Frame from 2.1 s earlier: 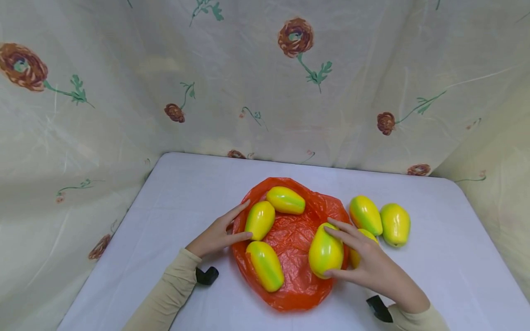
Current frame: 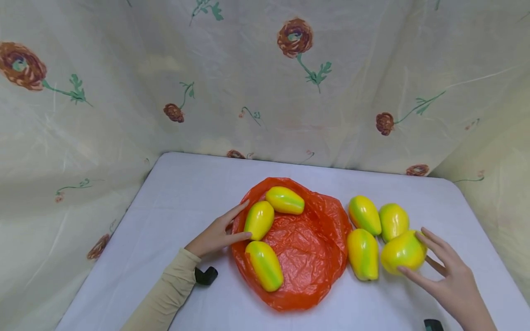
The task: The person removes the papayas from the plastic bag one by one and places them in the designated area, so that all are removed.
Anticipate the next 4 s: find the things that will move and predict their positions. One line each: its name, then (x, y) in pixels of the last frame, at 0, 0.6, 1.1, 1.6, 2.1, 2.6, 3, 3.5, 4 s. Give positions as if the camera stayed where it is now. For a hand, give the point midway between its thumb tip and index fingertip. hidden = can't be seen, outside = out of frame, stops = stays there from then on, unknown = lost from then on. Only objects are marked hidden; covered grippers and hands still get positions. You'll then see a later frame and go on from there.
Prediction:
right hand: (402, 241) (399, 247) (395, 249) (394, 248) (395, 248) (397, 246) (392, 241) (360, 241) (328, 243)

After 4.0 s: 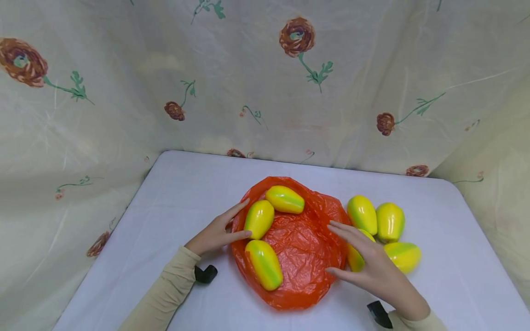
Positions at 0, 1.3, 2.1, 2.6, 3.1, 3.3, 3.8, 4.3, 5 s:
yellow-green papaya: (264, 265) (264, 265) (264, 265) (264, 264) (264, 265) (264, 265) (267, 261) (276, 252) (307, 230)
right hand: (327, 242) (282, 245) (269, 254) (266, 257) (266, 257) (266, 258) (270, 254) (280, 246) (311, 225)

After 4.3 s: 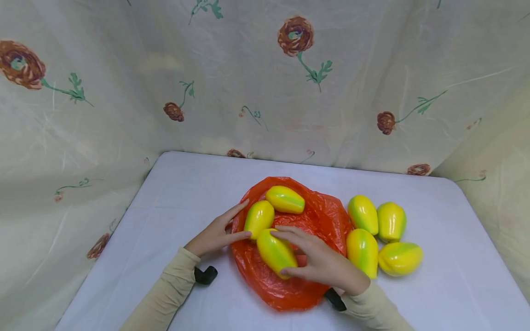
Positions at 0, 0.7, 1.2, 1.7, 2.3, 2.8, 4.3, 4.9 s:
yellow-green papaya: (277, 253) (308, 231) (340, 217) (364, 211) (400, 211) (417, 213) (424, 228) (423, 230)
right hand: (280, 247) (311, 225) (341, 211) (364, 207) (399, 205) (415, 208) (419, 217) (418, 219)

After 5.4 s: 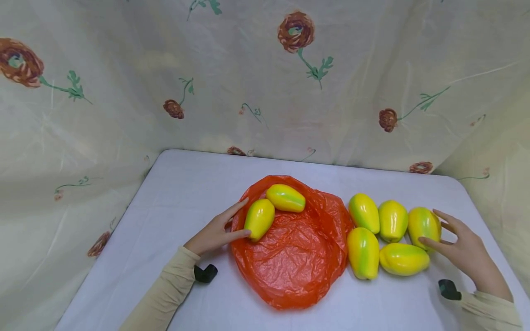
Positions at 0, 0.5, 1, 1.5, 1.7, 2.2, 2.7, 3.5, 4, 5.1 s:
right hand: (422, 217) (424, 215) (425, 210) (407, 208) (394, 209) (358, 210) (326, 210) (294, 211) (281, 212) (262, 211)

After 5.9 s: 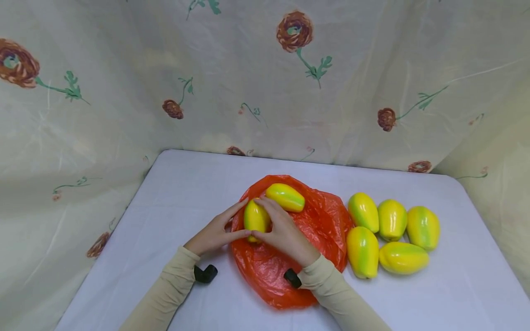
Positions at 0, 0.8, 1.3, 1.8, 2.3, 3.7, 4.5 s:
yellow-green papaya: (257, 220) (266, 214) (278, 212) (297, 208) (317, 206) (382, 217) (420, 237)
right hand: (259, 212) (269, 207) (281, 204) (299, 201) (319, 197) (382, 207) (420, 225)

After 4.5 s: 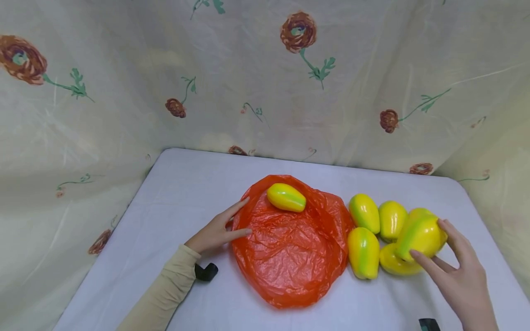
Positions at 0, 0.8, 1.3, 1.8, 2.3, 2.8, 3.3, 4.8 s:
yellow-green papaya: (421, 239) (445, 261) (442, 273) stops
right hand: (421, 227) (445, 246) (441, 255) (439, 257) (441, 258) (441, 257) (446, 256) (407, 224)

